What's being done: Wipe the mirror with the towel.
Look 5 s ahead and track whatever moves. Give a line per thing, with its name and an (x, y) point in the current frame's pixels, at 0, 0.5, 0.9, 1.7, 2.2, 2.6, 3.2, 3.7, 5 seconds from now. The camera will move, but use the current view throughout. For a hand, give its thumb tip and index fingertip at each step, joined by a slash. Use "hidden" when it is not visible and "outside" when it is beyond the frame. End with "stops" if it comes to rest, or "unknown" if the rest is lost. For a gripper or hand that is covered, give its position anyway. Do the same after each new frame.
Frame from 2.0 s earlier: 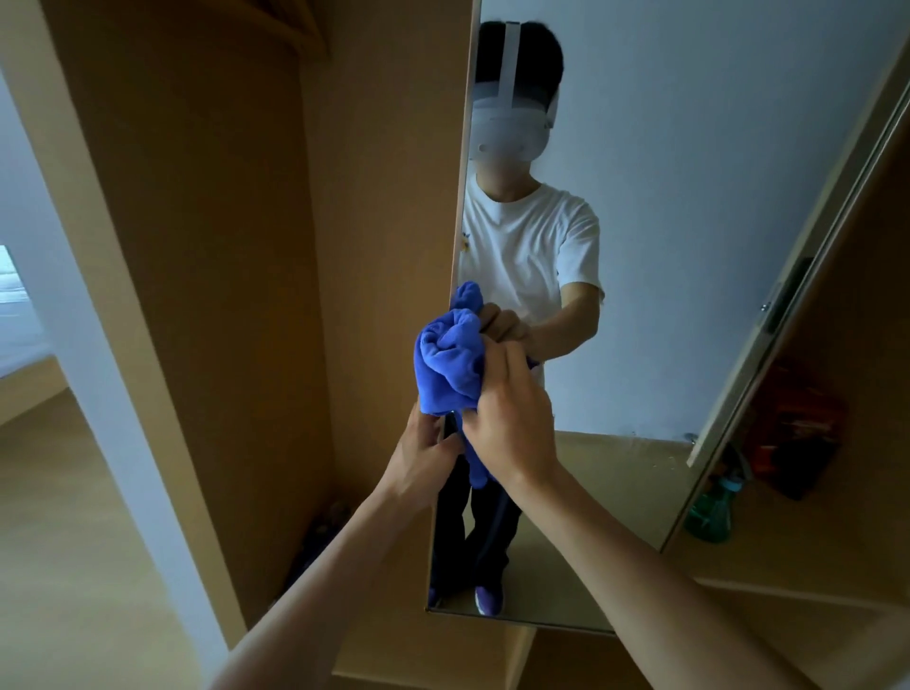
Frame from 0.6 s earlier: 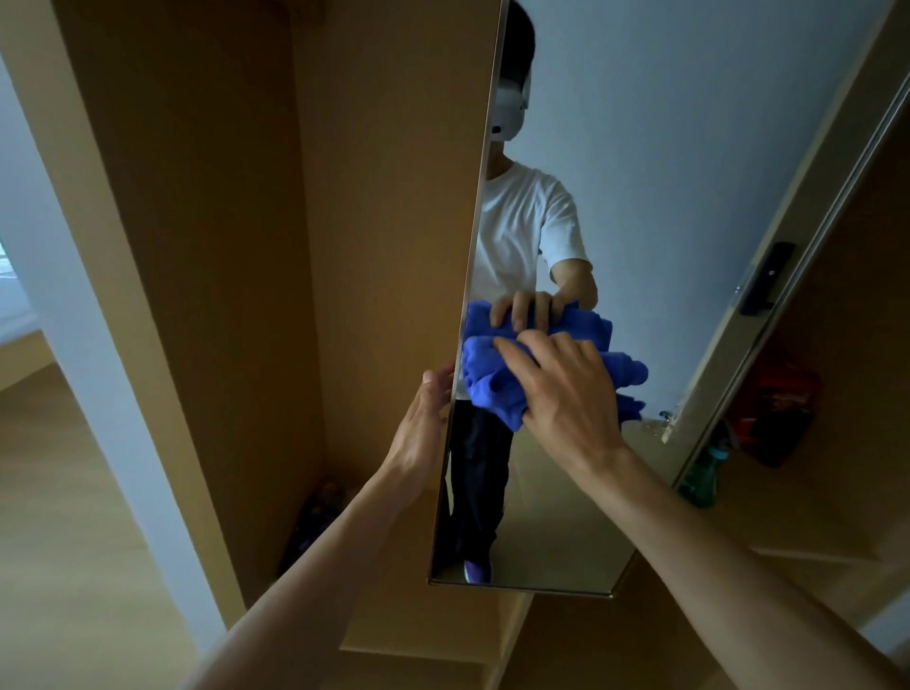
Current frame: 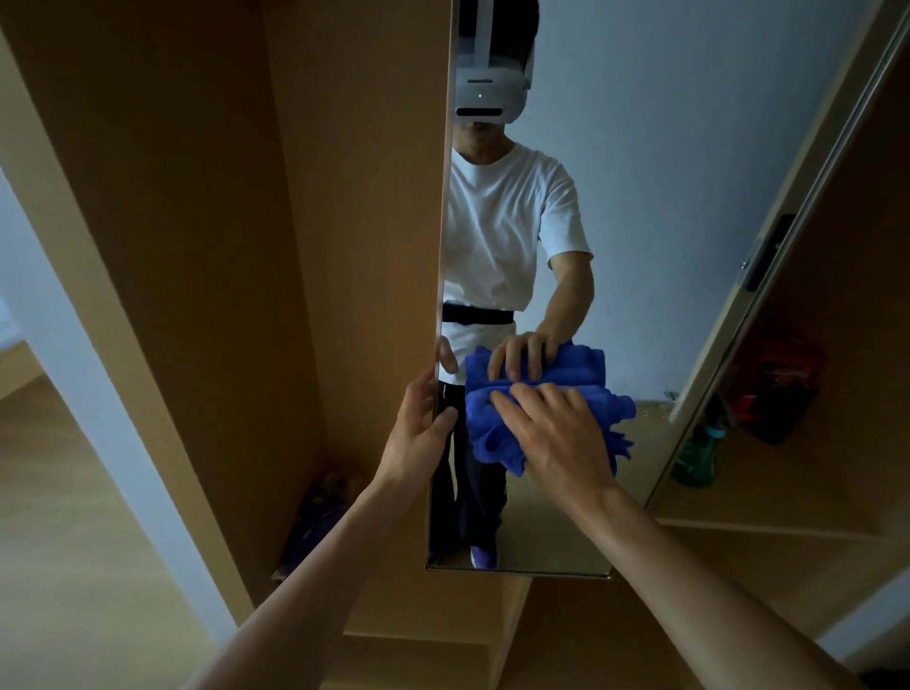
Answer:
blue towel: (540, 424) (610, 358) (608, 388) (674, 370) (659, 436) (712, 395) (697, 442) (708, 382) (477, 389)
left hand: (450, 406)/(441, 369) (470, 432)/(452, 368) (476, 423)/(437, 373) (478, 424)/(424, 372) (484, 429)/(426, 378) (484, 429)/(426, 381) (481, 432)/(425, 383) (482, 436)/(427, 383) (459, 439)/(445, 388)
right hand: (520, 429)/(503, 396) (578, 361)/(569, 327) (582, 398)/(567, 354) (642, 375)/(628, 334) (633, 445)/(616, 407) (679, 398)/(668, 359) (669, 450)/(659, 411) (712, 409)/(729, 369) (494, 398)/(500, 360)

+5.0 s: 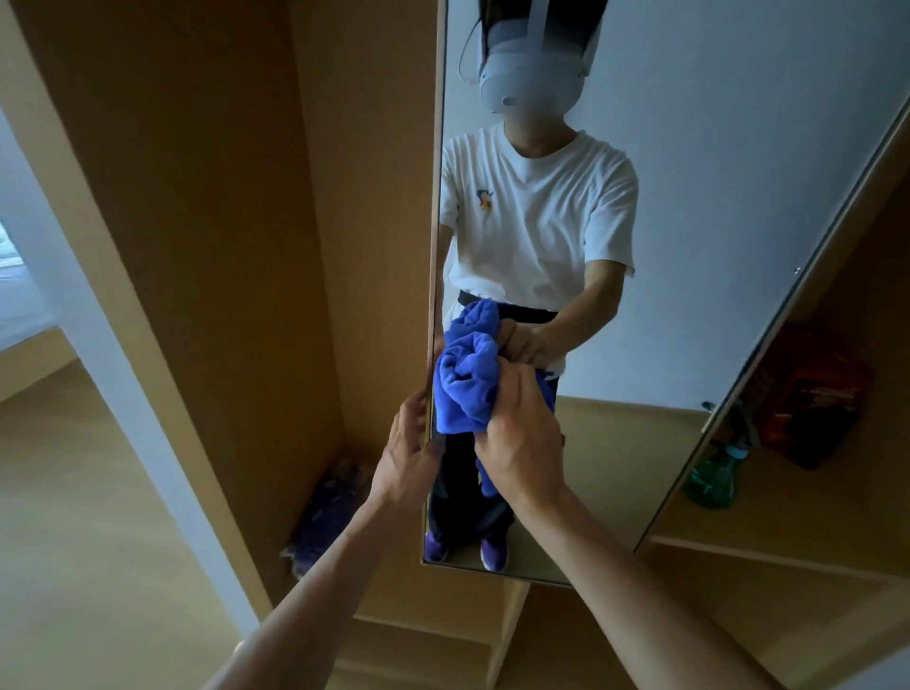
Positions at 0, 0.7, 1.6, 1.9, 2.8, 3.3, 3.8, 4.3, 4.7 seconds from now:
blue towel: (469, 390) (479, 418) (475, 482) (489, 446) (535, 465) (540, 508) (581, 477) (593, 514) (634, 487)
left hand: (446, 440)/(439, 386) (428, 424)/(438, 398) (412, 424)/(431, 423) (412, 436)/(429, 433) (440, 458)/(425, 435) (453, 470)/(431, 433) (466, 479)/(422, 437) (474, 483)/(420, 441) (483, 485)/(420, 442)
right hand: (485, 401)/(495, 362) (467, 421)/(460, 381) (454, 486)/(447, 446) (467, 446)/(460, 404) (515, 474)/(501, 426) (514, 506)/(503, 476) (553, 484)/(543, 438) (570, 532)/(554, 489) (608, 489)/(593, 448)

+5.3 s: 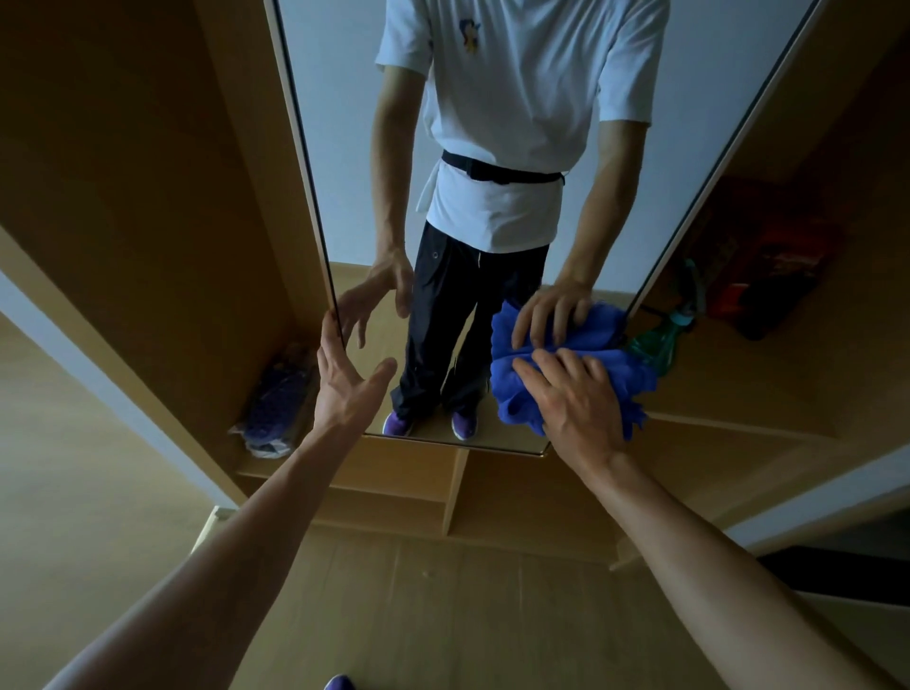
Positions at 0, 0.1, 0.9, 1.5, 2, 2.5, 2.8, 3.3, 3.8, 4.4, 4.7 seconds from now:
blue towel: (569, 390) (568, 391) (596, 389) (597, 362) (594, 358) (494, 342) (384, 342) (383, 361) (393, 360) (399, 367) (402, 362)
left hand: (388, 357)/(327, 308) (389, 359)/(327, 310) (391, 369)/(328, 315) (387, 369)/(330, 315) (385, 381)/(340, 325) (371, 388)/(348, 326) (345, 386)/(355, 331) (336, 381)/(346, 335) (338, 381)/(343, 336) (341, 374)/(351, 352) (350, 367)/(351, 333)
right hand: (548, 395)/(528, 360) (548, 396)/(528, 362) (574, 398)/(557, 355) (601, 380)/(622, 345) (582, 381)/(598, 352) (487, 374)/(509, 333) (387, 351)/(403, 317) (370, 366)/(372, 319) (373, 365)/(372, 320) (381, 371)/(372, 328) (385, 362)/(369, 337)

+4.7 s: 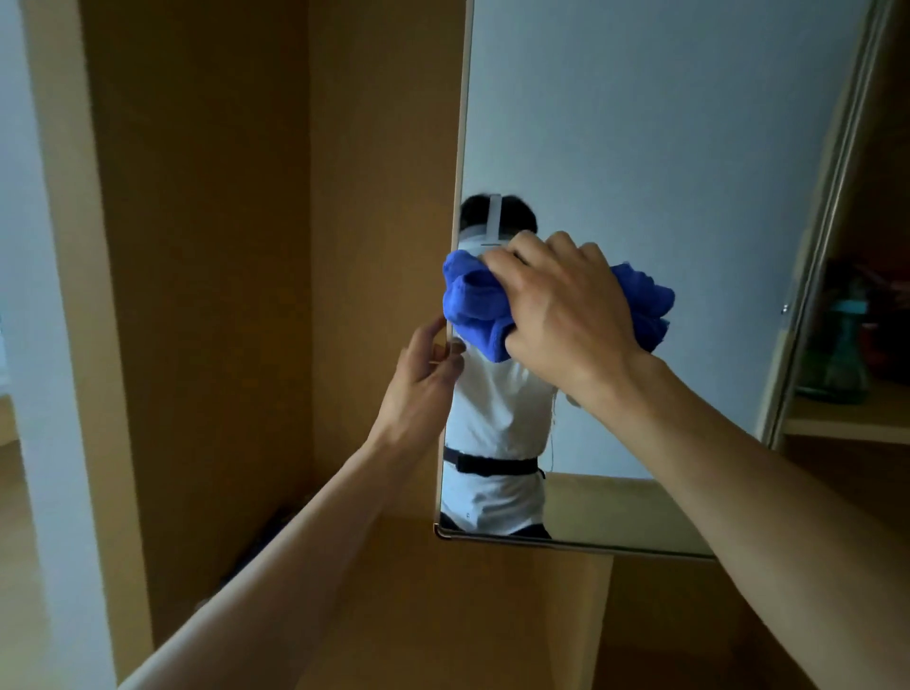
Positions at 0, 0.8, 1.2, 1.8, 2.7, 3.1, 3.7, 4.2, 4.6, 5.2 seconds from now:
blue towel: (547, 304) (522, 393) (543, 359) (581, 408) (664, 395) (712, 328) (732, 404) (829, 274) (805, 388) (812, 370)
left hand: (455, 359)/(457, 314) (428, 355)/(464, 348) (434, 365)/(471, 361) (485, 384)/(454, 352) (524, 397)/(451, 355) (528, 392)/(455, 354) (549, 382)/(440, 327) (544, 393)/(447, 331) (544, 403)/(445, 333) (535, 405)/(446, 333)
right hand: (523, 307)/(502, 271) (493, 398)/(470, 362) (513, 362)/(488, 327) (560, 407)/(524, 374) (644, 395)/(606, 363) (687, 329)/(646, 296) (713, 405)/(675, 375) (807, 277)/(767, 244) (788, 393)/(753, 345) (810, 343)/(829, 328)

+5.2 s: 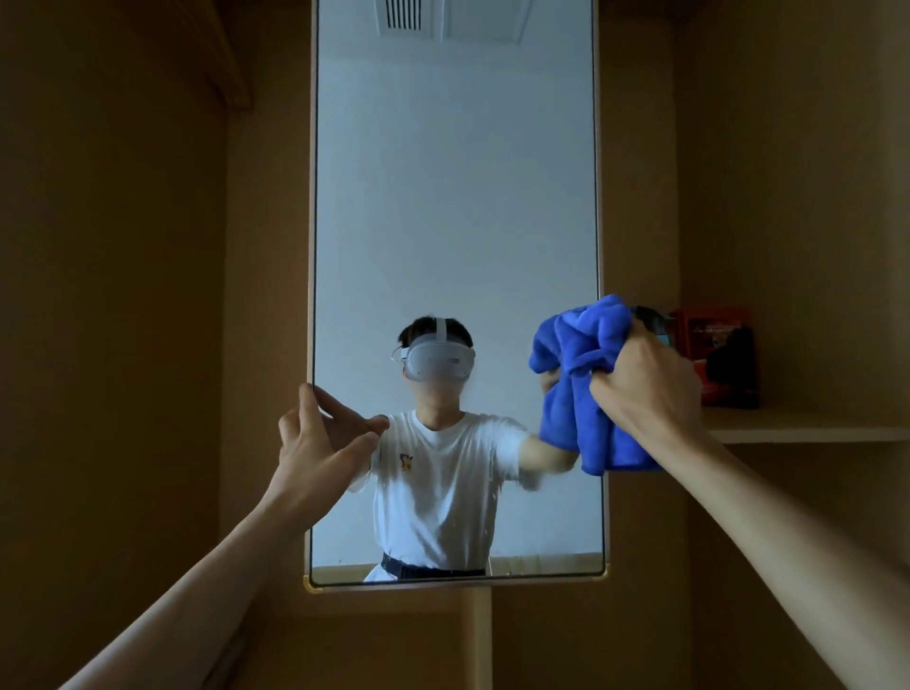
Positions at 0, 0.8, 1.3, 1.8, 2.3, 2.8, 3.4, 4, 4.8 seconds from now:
blue towel: (603, 381) (417, 386) (357, 403) (364, 430) (361, 522) (389, 433) (422, 506) (480, 501) (533, 474)
left hand: (385, 434)/(311, 381) (331, 442)/(309, 386) (268, 426)/(319, 424) (266, 443)/(327, 439) (259, 483)/(333, 496) (261, 480)/(322, 489) (319, 494)/(333, 489) (352, 501)/(323, 491) (366, 518)/(301, 491)
right hand: (597, 360)/(606, 347) (419, 373)/(434, 349) (341, 397)/(323, 381) (351, 430)/(332, 412) (340, 534)/(328, 501) (374, 437)/(356, 413) (413, 506)/(379, 477) (465, 497)/(439, 473) (513, 471)/(487, 447)

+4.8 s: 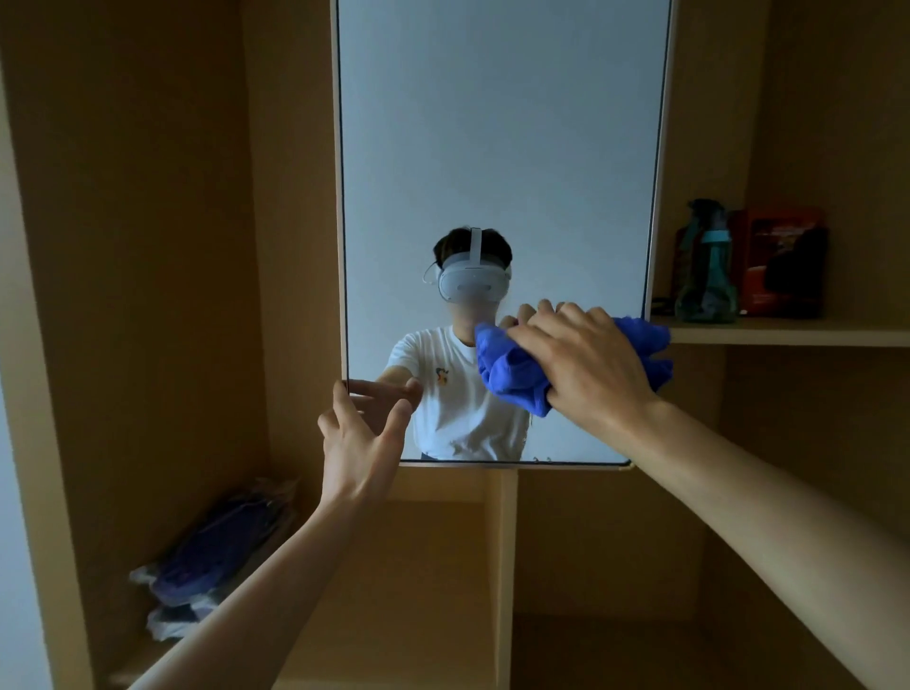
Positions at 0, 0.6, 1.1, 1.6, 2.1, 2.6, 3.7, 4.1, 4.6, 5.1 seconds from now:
blue towel: (566, 364) (610, 323) (621, 412) (637, 371) (613, 376) (477, 387) (405, 453) (429, 427) (470, 413) (491, 440)
left hand: (399, 401)/(337, 375) (400, 408)/(337, 377) (400, 407)/(337, 378) (401, 401)/(337, 376) (394, 408)/(344, 376) (360, 392)/(357, 384) (299, 392)/(358, 399) (307, 396)/(358, 400) (323, 395)/(350, 402) (383, 425)/(355, 402)
right hand: (546, 361)/(520, 338) (594, 325)/(563, 286) (601, 410)/(584, 373) (645, 372)/(645, 347) (610, 370)/(615, 358) (488, 392)/(495, 356) (389, 467)/(377, 431) (413, 429)/(390, 389) (461, 422)/(435, 387) (479, 443)/(454, 402)

